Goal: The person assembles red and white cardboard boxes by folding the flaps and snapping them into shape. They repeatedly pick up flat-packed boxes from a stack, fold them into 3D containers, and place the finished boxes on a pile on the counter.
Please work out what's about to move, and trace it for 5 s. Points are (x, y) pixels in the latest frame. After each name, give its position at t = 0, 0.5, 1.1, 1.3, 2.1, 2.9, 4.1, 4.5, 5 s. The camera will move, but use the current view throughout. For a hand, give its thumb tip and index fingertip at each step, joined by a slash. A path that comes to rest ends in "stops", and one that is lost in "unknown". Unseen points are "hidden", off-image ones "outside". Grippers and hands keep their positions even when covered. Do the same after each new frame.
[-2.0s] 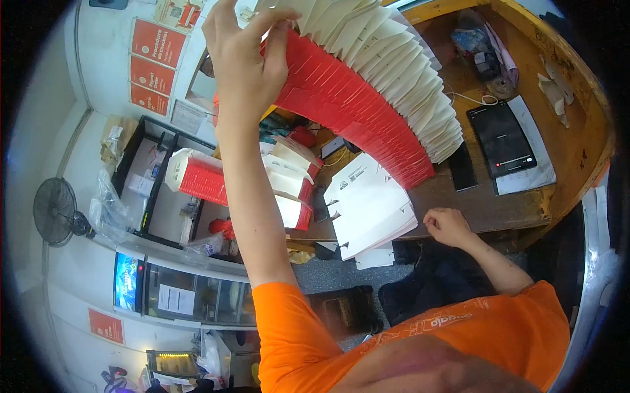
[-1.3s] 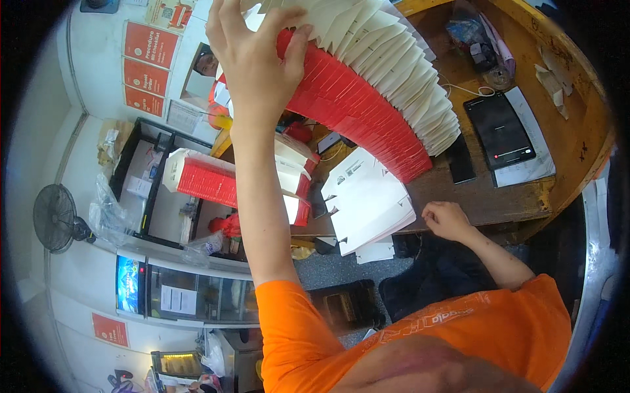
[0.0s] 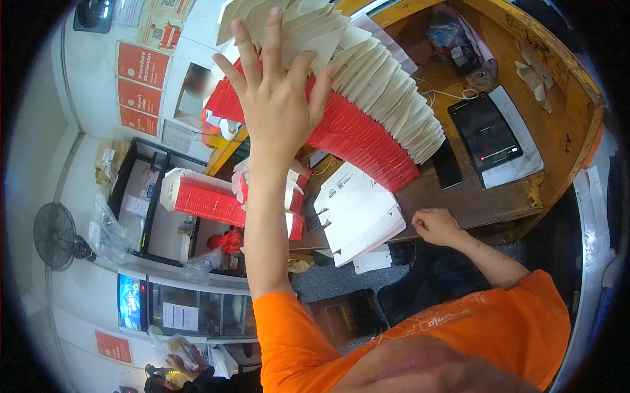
left hand: (329, 72)/(315, 59) (340, 75)/(327, 66) (335, 71)/(321, 64) (340, 74)/(324, 66) (324, 71)/(327, 64) (346, 78)/(336, 72) (369, 93)/(358, 86) (372, 91)/(364, 90) (362, 89)/(356, 87)

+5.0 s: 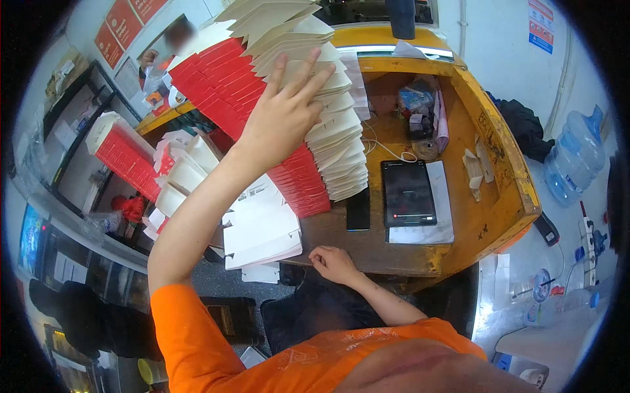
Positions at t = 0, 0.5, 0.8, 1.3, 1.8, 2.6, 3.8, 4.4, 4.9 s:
left hand: (314, 118)/(309, 114) (316, 134)/(311, 125) (323, 147)/(315, 131) (319, 145)/(315, 138) (320, 145)/(317, 135) (325, 164)/(319, 156) (332, 180)/(333, 174) (335, 183)/(337, 178) (334, 191)/(339, 183)

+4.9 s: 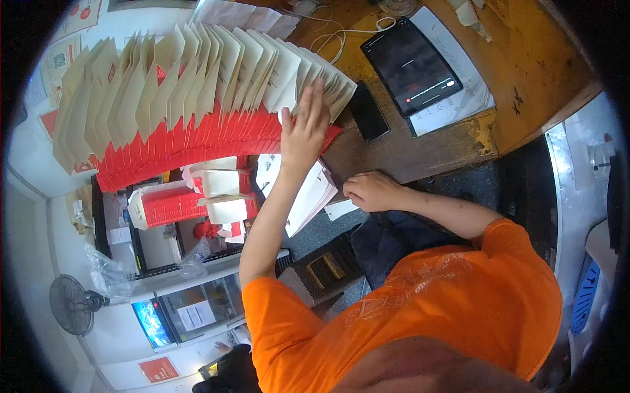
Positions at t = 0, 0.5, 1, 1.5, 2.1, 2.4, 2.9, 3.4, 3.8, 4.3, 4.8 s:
red and white cardboard box: (309, 193) (309, 193) (309, 193) (291, 175) (288, 180) (288, 182) (292, 172) (239, 246) (301, 297) (355, 262) (354, 260)
left hand: (321, 117)/(320, 106) (332, 150)/(330, 136) (312, 211)/(302, 192) (322, 193)/(308, 179) (329, 187)/(316, 182) (333, 187)/(317, 180) (333, 183)/(314, 172) (250, 248)/(250, 238) (306, 288)/(330, 285) (363, 255)/(365, 249) (368, 246)/(371, 241)
right hand: (350, 196)/(352, 194) (353, 194)/(353, 191) (352, 194)/(353, 191) (354, 174)/(355, 169) (333, 161)/(330, 143) (324, 181)/(314, 159) (324, 146)/(318, 133) (288, 248)/(264, 225) (340, 294)/(328, 285) (364, 242)/(364, 238) (366, 248)/(376, 241)

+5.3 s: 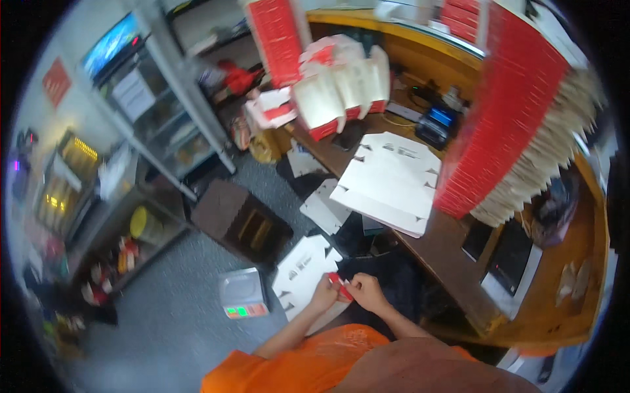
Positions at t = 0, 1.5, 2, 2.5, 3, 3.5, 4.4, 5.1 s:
red and white cardboard box: (311, 280) (335, 263) (339, 251) (351, 274) (340, 275) (353, 263) (353, 270) (346, 264)
left hand: (340, 282)/(339, 277) (363, 278)/(358, 267) (365, 289)/(351, 256) (350, 310)/(348, 283) (346, 300)/(334, 272) (337, 284)/(323, 268) (354, 283)/(355, 285) (344, 332)/(344, 327)
right hand: (346, 285)/(354, 289) (370, 257)/(369, 253) (369, 262)/(362, 263) (364, 259)/(365, 262) (351, 270)/(352, 268) (385, 266)/(386, 266) (366, 282)/(363, 274) (382, 260)/(370, 247)

